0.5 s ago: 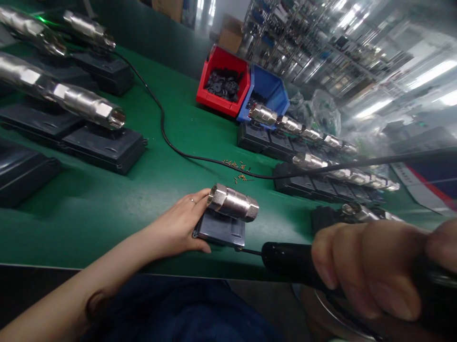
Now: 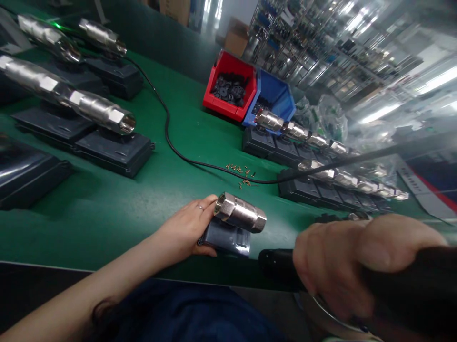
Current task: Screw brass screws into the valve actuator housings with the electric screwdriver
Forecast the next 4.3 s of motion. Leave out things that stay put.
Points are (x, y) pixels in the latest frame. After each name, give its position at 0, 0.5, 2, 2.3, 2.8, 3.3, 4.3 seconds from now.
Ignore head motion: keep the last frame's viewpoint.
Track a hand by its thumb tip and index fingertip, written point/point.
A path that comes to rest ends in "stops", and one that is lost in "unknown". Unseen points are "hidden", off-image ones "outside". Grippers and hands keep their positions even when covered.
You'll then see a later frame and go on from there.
black electric screwdriver: (350, 274) hidden hidden (271, 126) (246, 102) (299, 102) (399, 124)
dark actuator housing with steel valve: (232, 227) (237, 232) (237, 230) (239, 231) (239, 229) (240, 232) (238, 227)
left hand: (210, 255)/(219, 205) (215, 266)/(225, 210) (206, 210)/(206, 182) (233, 266)/(212, 204) (233, 260)/(212, 199) (227, 263)/(215, 207) (225, 189)/(230, 178)

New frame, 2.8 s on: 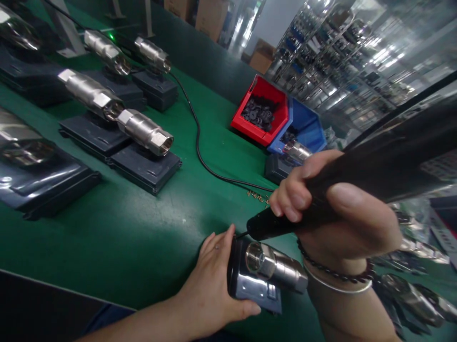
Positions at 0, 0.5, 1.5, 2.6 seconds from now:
black electric screwdriver: (350, 181) (392, 175) outside outside
left hand: (251, 311)/(232, 228) (243, 311)/(233, 236) (251, 224)/(255, 210) (256, 218)/(255, 202)
right hand: (345, 193)/(321, 176) (404, 175)/(374, 149) unknown

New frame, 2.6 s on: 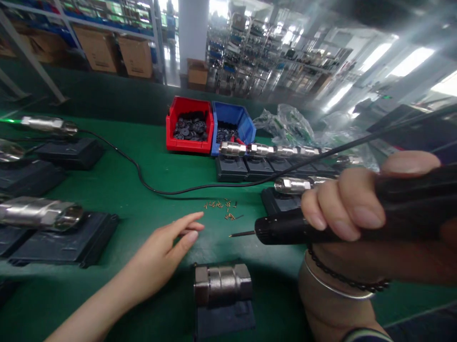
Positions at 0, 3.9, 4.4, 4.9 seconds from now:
left hand: (197, 242)/(202, 220) (212, 312)/(209, 304) outside outside

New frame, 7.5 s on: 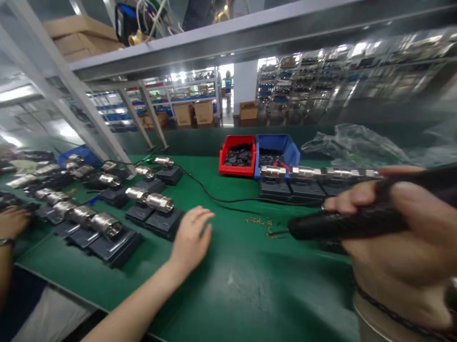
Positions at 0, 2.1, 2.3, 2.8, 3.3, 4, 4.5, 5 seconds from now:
black electric screwdriver: hidden hidden (362, 299) (345, 286) (340, 232) (292, 173) (276, 192) (281, 203)
dark actuator housing with steel valve: (163, 215) (163, 215) (250, 273) (249, 274) (249, 276) (262, 279) stops
left hand: (209, 226)/(214, 216) (236, 309)/(225, 285) (232, 314)/(235, 256) (243, 316)/(242, 254) (239, 318)/(242, 259) (233, 248)/(241, 247) (238, 242)/(241, 240) unknown

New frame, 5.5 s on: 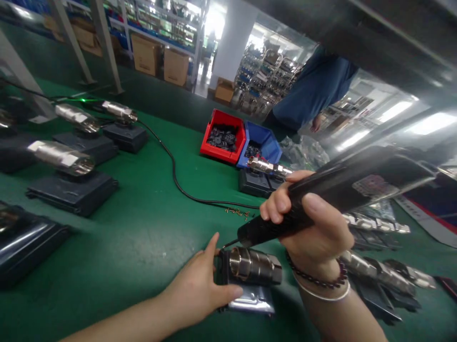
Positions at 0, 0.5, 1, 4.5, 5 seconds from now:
black electric screwdriver: (328, 193) (279, 176) (284, 180) hidden hidden
right hand: (309, 197)/(294, 181) (260, 187)/(252, 177) (274, 193)/(255, 171) unknown

